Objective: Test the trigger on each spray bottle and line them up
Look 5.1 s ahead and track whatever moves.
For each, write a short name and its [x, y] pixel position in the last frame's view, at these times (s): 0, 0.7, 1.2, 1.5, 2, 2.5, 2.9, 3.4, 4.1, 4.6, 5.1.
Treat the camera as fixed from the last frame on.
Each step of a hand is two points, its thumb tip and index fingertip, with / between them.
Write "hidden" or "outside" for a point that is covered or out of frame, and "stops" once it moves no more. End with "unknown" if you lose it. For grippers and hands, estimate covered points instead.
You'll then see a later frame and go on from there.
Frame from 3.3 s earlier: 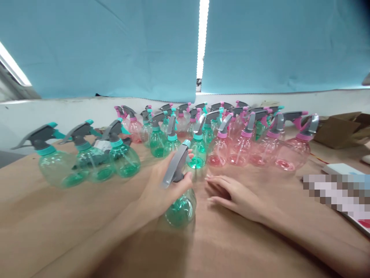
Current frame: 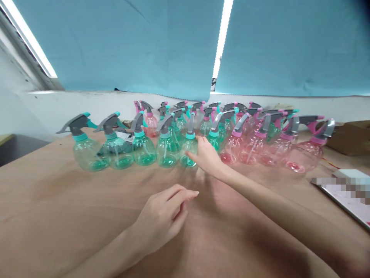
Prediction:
green spray bottle: [190, 147] [203, 180] [206, 190] [209, 186] stops
left hand: [180, 201]/[196, 199] [218, 163]/[204, 139] [212, 166]/[219, 155] [213, 166]/[221, 154] [218, 163]/[223, 151] [219, 164]/[224, 155] [220, 165]/[224, 151] [216, 166]/[224, 155] [216, 163]/[219, 150] [219, 162]/[222, 151] [218, 162]/[222, 154]
right hand: [187, 151]/[193, 137] [199, 190]/[205, 171] [226, 194]/[219, 176] [229, 200]/[223, 179] stops

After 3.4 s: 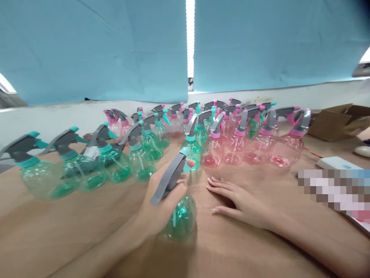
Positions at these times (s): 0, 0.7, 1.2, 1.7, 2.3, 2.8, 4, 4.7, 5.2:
left hand: [184, 184]/[194, 168] [185, 179]/[190, 161] [187, 178]/[193, 162] [187, 179]/[192, 167] [190, 182]/[197, 166] [186, 183]/[191, 175] [187, 180]/[191, 163] [189, 181]/[190, 157] [189, 179]/[191, 158]

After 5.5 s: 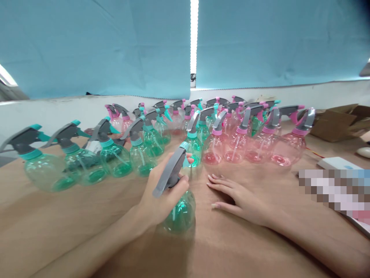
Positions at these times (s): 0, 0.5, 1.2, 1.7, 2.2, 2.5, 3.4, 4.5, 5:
left hand: [188, 177]/[193, 163] [184, 179]/[190, 172] [187, 174]/[193, 158] [187, 174]/[191, 161] [187, 176]/[193, 159] [184, 181]/[191, 175] [190, 173]/[192, 157] [186, 174]/[189, 170] [191, 174]/[186, 153]

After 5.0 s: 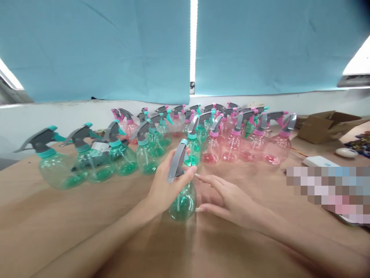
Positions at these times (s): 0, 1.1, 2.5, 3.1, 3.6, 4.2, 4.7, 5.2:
green spray bottle: [181, 192] [169, 153] [169, 147] stops
green spray bottle: [192, 146] [192, 146] [191, 147] [208, 178] [201, 189] [191, 183] stops
left hand: [193, 167]/[189, 151] [150, 183]/[152, 177] [181, 188]/[182, 183] [217, 168]/[203, 149] [210, 166]/[207, 152] [197, 166]/[203, 151] [196, 169]/[201, 164] [197, 167]/[203, 153]
right hand: [200, 207]/[195, 177] [163, 158]/[172, 147] [185, 149]/[197, 143] [202, 188]/[210, 168] [195, 212]/[198, 175] [213, 193]/[208, 178] stops

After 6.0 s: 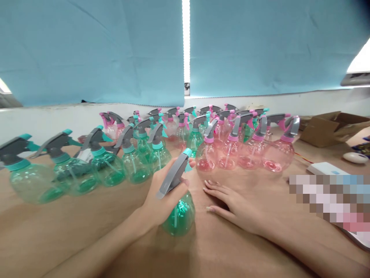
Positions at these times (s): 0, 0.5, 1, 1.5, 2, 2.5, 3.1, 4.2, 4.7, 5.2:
green spray bottle: [177, 205] [177, 204] [177, 205] [178, 202] [178, 203] [178, 201] [176, 198] [175, 195] stops
left hand: [187, 181]/[195, 162] [187, 180]/[194, 162] [185, 183]/[192, 174] [184, 179]/[192, 163] [185, 181]/[192, 160] [183, 181]/[190, 161] [182, 179]/[190, 159] stops

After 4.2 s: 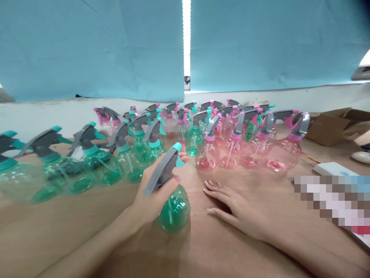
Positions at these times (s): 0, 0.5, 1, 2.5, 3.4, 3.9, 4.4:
left hand: [178, 177]/[187, 157] [181, 179]/[189, 157] [180, 179]/[188, 160] [180, 178]/[187, 159] [179, 177]/[186, 161] [178, 178]/[182, 172] [179, 177]/[186, 164]
right hand: [209, 213]/[203, 191] [210, 213]/[204, 191] [209, 212]/[204, 191] [209, 213]/[204, 192] [209, 213]/[203, 192] [209, 213]/[203, 192] [201, 221]/[196, 190]

